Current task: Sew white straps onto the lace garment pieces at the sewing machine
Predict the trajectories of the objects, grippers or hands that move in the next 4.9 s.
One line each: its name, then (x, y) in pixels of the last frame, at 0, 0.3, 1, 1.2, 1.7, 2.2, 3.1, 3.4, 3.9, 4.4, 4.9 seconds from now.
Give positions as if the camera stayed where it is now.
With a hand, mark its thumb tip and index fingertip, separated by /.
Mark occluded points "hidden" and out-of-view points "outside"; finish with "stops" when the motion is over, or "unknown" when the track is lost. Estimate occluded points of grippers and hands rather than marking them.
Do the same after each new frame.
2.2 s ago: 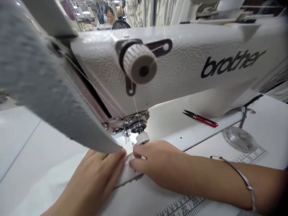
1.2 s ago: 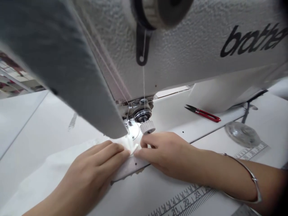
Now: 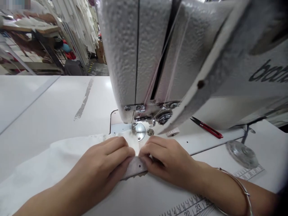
white lace garment piece: (65, 155) (64, 154) (66, 149) (65, 151) (69, 143) (70, 139) (62, 148) (61, 149) (59, 149) (94, 128) (79, 133)
left hand: (127, 154)/(134, 159) (127, 155)/(134, 160) (126, 155)/(132, 158) (129, 149)/(134, 150) (129, 140)/(131, 141) (129, 141)/(129, 140) (121, 143)/(125, 143) unknown
right hand: (144, 155)/(142, 160) (145, 155)/(142, 160) (145, 156)/(144, 162) (146, 148)/(142, 151) (144, 142)/(139, 141) unknown

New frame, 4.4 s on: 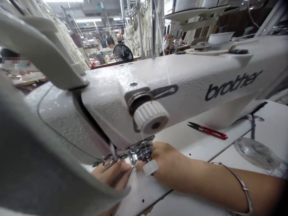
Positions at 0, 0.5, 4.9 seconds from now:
white lace garment piece: (90, 170) (76, 182) (59, 204)
left hand: (127, 172)/(130, 172) (123, 168)/(127, 169) (121, 175)/(124, 176)
right hand: (142, 163)/(139, 169) (142, 164)/(139, 169) (147, 162)/(144, 168)

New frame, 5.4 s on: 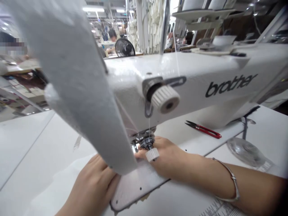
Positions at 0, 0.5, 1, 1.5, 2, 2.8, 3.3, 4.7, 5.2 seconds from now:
white lace garment piece: (61, 183) (61, 184) (63, 184) (60, 187) (62, 181) (63, 185) (63, 186) (58, 194) (59, 190)
left hand: (123, 167)/(127, 163) (122, 160)/(124, 160) (125, 157)/(126, 157) (122, 158)/(127, 162) (124, 157)/(128, 156) (121, 165)/(126, 164) (123, 160)/(124, 153) (121, 161)/(124, 156) (121, 165)/(123, 165)

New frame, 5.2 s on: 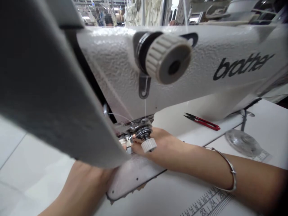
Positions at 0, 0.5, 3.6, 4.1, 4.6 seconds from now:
white lace garment piece: (50, 183) (53, 178) (34, 192) (47, 187) (49, 179)
left hand: (117, 157)/(119, 157) (121, 152)/(117, 157) (115, 152)/(112, 155) (120, 150)/(115, 159) (120, 155)/(123, 152)

